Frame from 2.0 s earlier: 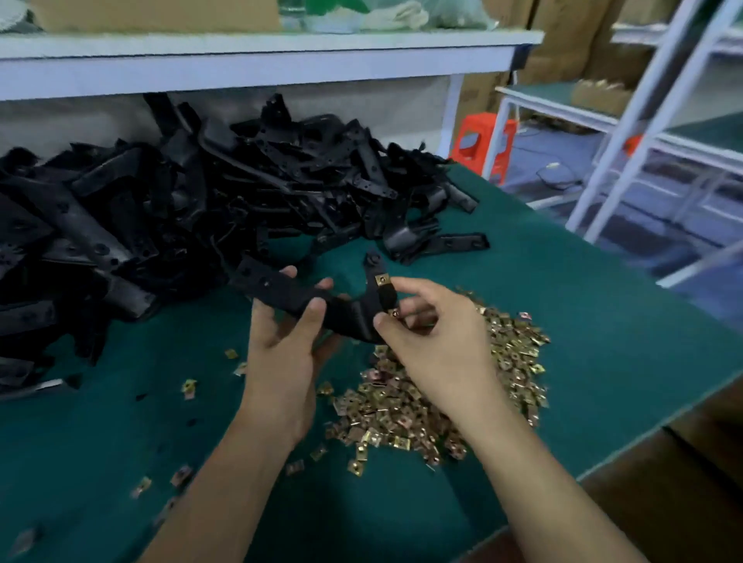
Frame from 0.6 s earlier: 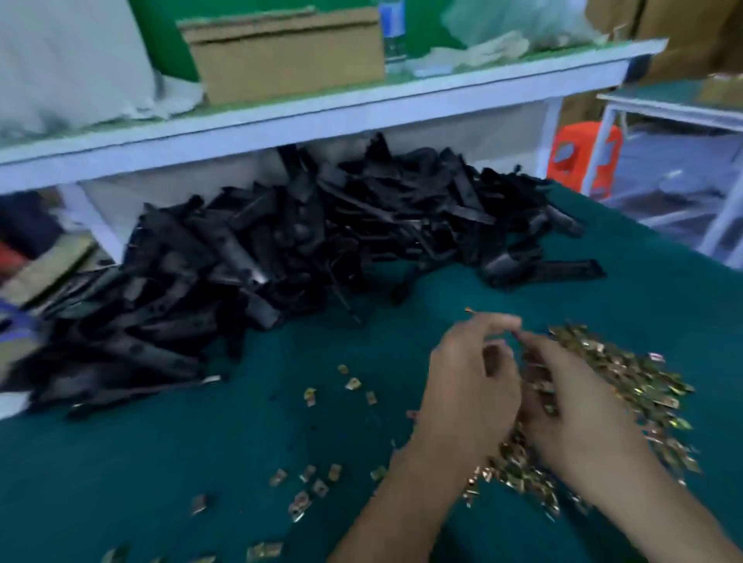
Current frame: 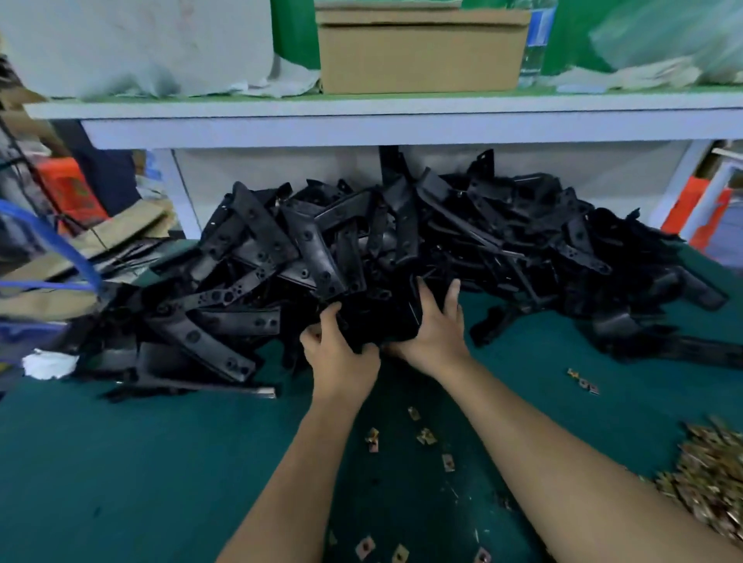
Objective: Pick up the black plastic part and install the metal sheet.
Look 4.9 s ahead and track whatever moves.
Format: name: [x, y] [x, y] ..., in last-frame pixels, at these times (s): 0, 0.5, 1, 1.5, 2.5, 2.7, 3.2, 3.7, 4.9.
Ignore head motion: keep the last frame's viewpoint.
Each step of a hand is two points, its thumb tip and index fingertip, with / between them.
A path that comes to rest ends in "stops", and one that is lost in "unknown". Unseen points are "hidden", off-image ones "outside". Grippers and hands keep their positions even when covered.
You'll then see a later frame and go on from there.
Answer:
black plastic bracket: [377, 316] [397, 324] [419, 354] [425, 361] [399, 340] [411, 332] [372, 378] [396, 395] [395, 392]
black plastic bracket: hidden hidden [535, 345] [549, 375] stops
small brass metal clip: hidden hidden hidden [481, 558] [481, 558] outside [446, 460] [479, 383] [470, 384]
left hand: [372, 344]/[341, 300] [374, 341]/[342, 300] [383, 361]/[353, 333] [417, 344]/[421, 346] [377, 374]/[411, 339] [406, 383]/[391, 338] [399, 367]/[411, 360] [440, 388]/[429, 381] [440, 387]/[429, 391]
right hand: [375, 341]/[419, 275] [409, 344]/[417, 314] [454, 386]/[453, 384] [413, 440]/[425, 436] [467, 562]/[450, 514] outside/[460, 552] [451, 464]/[438, 469] [479, 408]/[455, 379] [467, 401]/[474, 392]

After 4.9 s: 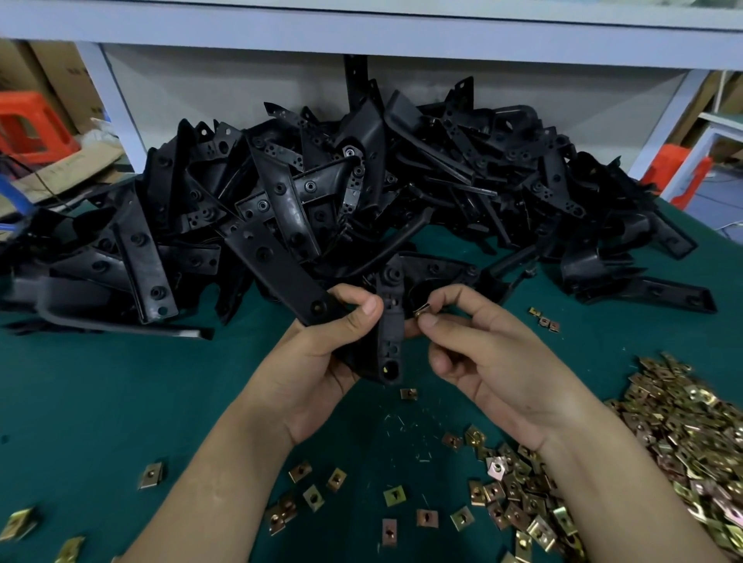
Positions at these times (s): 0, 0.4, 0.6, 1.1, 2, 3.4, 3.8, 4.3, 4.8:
black plastic bracket: [334, 309] [336, 312] [336, 313] [342, 322] [318, 305] [317, 304] [319, 303] [315, 304] [324, 309]
small brass metal clip: [421, 309] [417, 310] [410, 311] [403, 320] [375, 282] [375, 281] [378, 281] [373, 277] [384, 284]
small brass metal clip: hidden hidden hidden hidden [405, 316] [393, 325] [395, 323] [394, 323] [387, 328]
left hand: [384, 303]/[373, 309] [385, 309]/[377, 317] [388, 308]/[375, 319] [401, 325]/[389, 325] [360, 296]/[336, 304] [361, 299]/[340, 304] [365, 299]/[337, 312] [356, 297]/[331, 311] [371, 306]/[338, 318]
right hand: [416, 324]/[424, 314] [414, 321]/[402, 311] [416, 316]/[399, 316] [401, 322]/[393, 324] [415, 327]/[406, 308] [398, 327]/[389, 308] [399, 325]/[394, 306] [405, 320]/[398, 298] [395, 330]/[393, 313]

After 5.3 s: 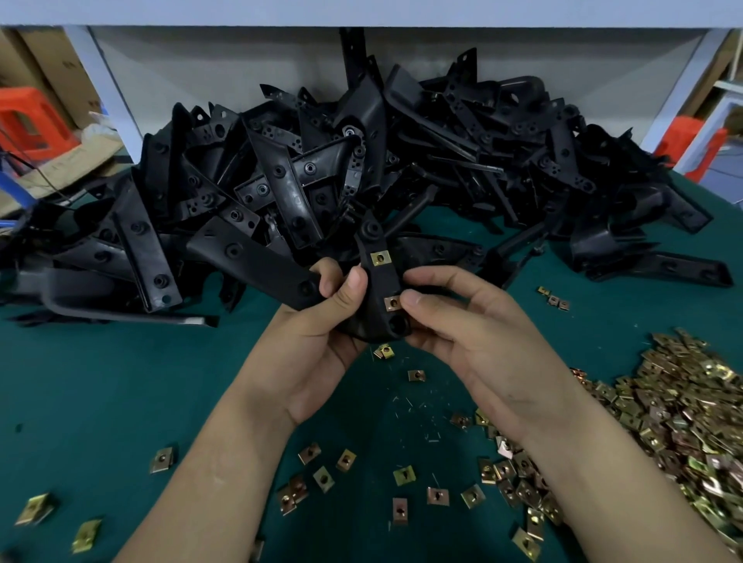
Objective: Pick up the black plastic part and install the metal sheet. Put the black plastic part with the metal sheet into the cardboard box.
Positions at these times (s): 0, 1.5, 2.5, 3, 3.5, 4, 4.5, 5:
black plastic bracket: [323, 290] outside hidden hidden hidden hidden hidden hidden
black plastic bracket: [509, 255] [509, 255] [509, 255] [512, 258] [492, 281] [429, 372] [381, 366] [396, 371]
small brass metal clip: hidden hidden hidden hidden [528, 360] [528, 360] [519, 333] [475, 304]
left hand: [363, 275]/[330, 297] outside [476, 362]/[508, 341] [411, 311]/[444, 298] [402, 279]/[411, 270] [444, 303]/[455, 308] [425, 291]/[432, 276] [443, 307]/[452, 287]
right hand: [407, 299]/[401, 281] outside [567, 386]/[593, 311] [510, 271]/[556, 242] [552, 259]/[548, 233] [502, 326]/[501, 305] [502, 339]/[511, 331] [482, 316]/[463, 279]

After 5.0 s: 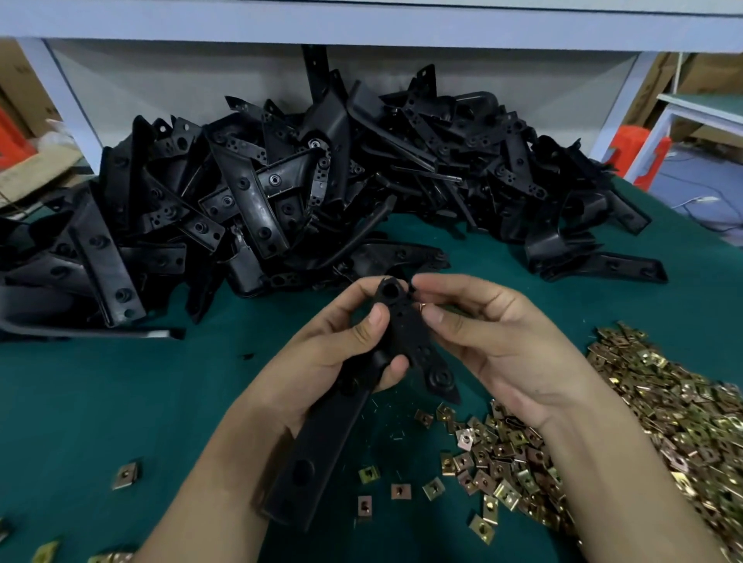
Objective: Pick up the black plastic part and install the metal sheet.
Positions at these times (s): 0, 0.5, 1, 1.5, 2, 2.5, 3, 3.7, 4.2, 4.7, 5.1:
black plastic bracket: [360, 374] [362, 381] [357, 386] [338, 364] [341, 366] [344, 371] [346, 372] [346, 375] [345, 375] [346, 379] [342, 369]
small brass metal clip: [423, 306] [420, 310] [410, 329] [372, 293] [374, 292] [376, 296] [378, 296] [382, 301] [378, 299] [381, 304] [373, 297]
small brass metal clip: [445, 413] [445, 412] [445, 411] [445, 410] [443, 376] [430, 331] [420, 323] [417, 325] [417, 328] [408, 347] [395, 332]
left hand: [397, 311]/[406, 292] [402, 327]/[413, 305] [408, 334]/[416, 308] [367, 300]/[377, 275] [367, 300]/[383, 274] [383, 317]/[386, 282] [388, 317]/[396, 290] [391, 320]/[396, 289] [384, 320]/[392, 285] [383, 327]/[392, 293] [382, 318]/[379, 267]
right hand: [432, 318]/[415, 284] [425, 325]/[408, 299] [415, 335]/[399, 314] [430, 434]/[426, 404] [433, 386]/[431, 382] [429, 344]/[413, 324] [428, 314]/[412, 330] [418, 315]/[405, 345] [422, 313]/[414, 345] [393, 322]/[433, 362] [394, 338]/[392, 321]

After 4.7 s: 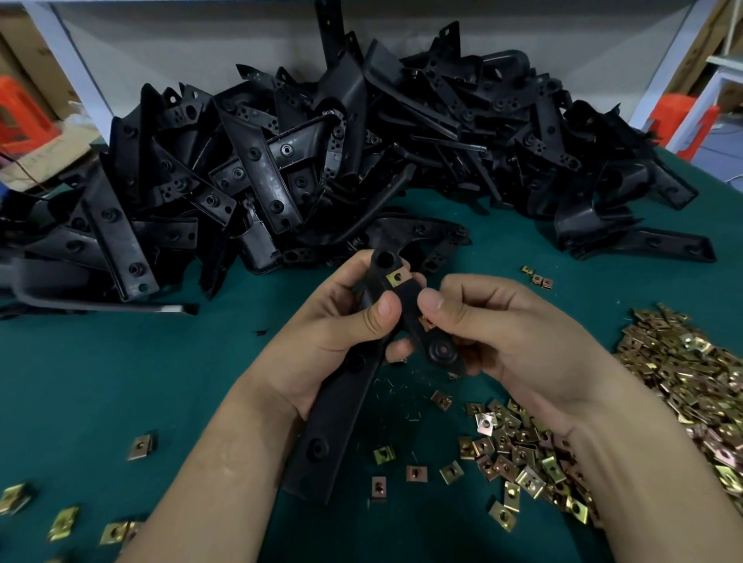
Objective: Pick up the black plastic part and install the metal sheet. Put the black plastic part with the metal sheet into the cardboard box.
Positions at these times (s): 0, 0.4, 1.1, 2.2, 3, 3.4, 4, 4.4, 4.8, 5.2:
black plastic bracket: [360, 358] [356, 347] [387, 307] outside hidden hidden hidden hidden hidden hidden
black plastic bracket: [423, 240] [423, 240] [423, 240] [423, 240] [423, 240] [423, 240] [426, 239] [489, 245] [459, 283] [368, 324]
small brass metal clip: [398, 277] [390, 270] [416, 225] outside hidden hidden hidden hidden hidden hidden
small brass metal clip: [427, 323] [413, 307] [448, 258] hidden hidden hidden hidden hidden hidden hidden
left hand: [400, 302]/[410, 267] [399, 294]/[396, 239] [421, 277]/[408, 231] outside outside [493, 356]/[528, 329] [360, 294]/[370, 265] [394, 279]/[371, 239] [301, 233]/[329, 218] [367, 275]/[391, 270]
right hand: [411, 296]/[454, 340] [412, 313]/[410, 297] [433, 265]/[445, 251] outside outside [559, 409]/[568, 325] [437, 256]/[434, 232] [551, 206]/[529, 194] [507, 215]/[485, 228] [420, 249]/[385, 241]

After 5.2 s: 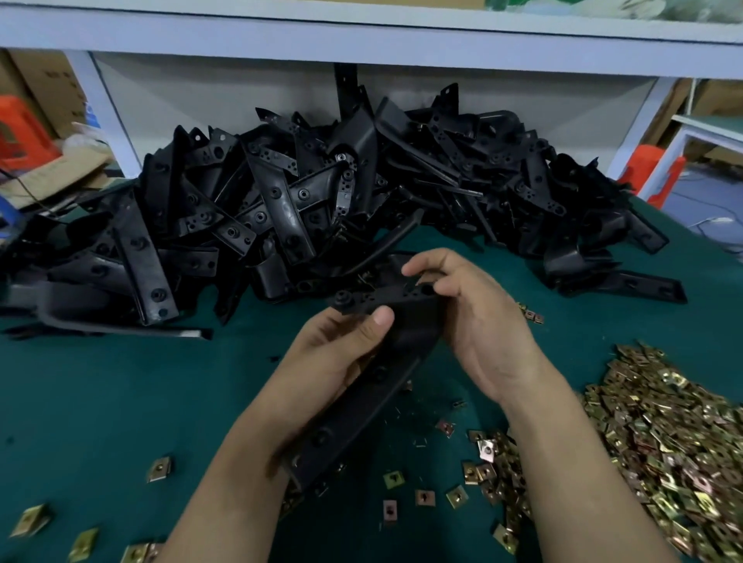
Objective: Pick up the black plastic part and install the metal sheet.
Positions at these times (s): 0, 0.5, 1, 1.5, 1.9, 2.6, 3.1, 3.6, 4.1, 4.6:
black plastic bracket: [383, 354] [366, 347] [400, 362] [385, 315] [375, 313] [376, 299] [384, 318] [418, 348] [428, 369] [440, 374]
small brass metal clip: hidden hidden hidden hidden hidden [547, 356] [538, 359] [546, 358] [532, 324] [450, 340]
left hand: [384, 309]/[402, 304] [360, 285]/[392, 282] [392, 303]/[421, 284] [347, 279]/[379, 293] [348, 279]/[354, 286] [376, 292]/[380, 284] [372, 287]/[356, 310] [419, 320]/[406, 329] [433, 343]/[420, 344] [427, 355]/[437, 351]
right hand: [430, 288]/[400, 279] [563, 404]/[565, 338] [581, 382]/[563, 369] [575, 382]/[568, 366] [567, 366]/[564, 353] [551, 366]/[550, 362] [533, 373]/[531, 359] [536, 371]/[542, 358] [528, 329]/[522, 325] [462, 345]/[445, 334]

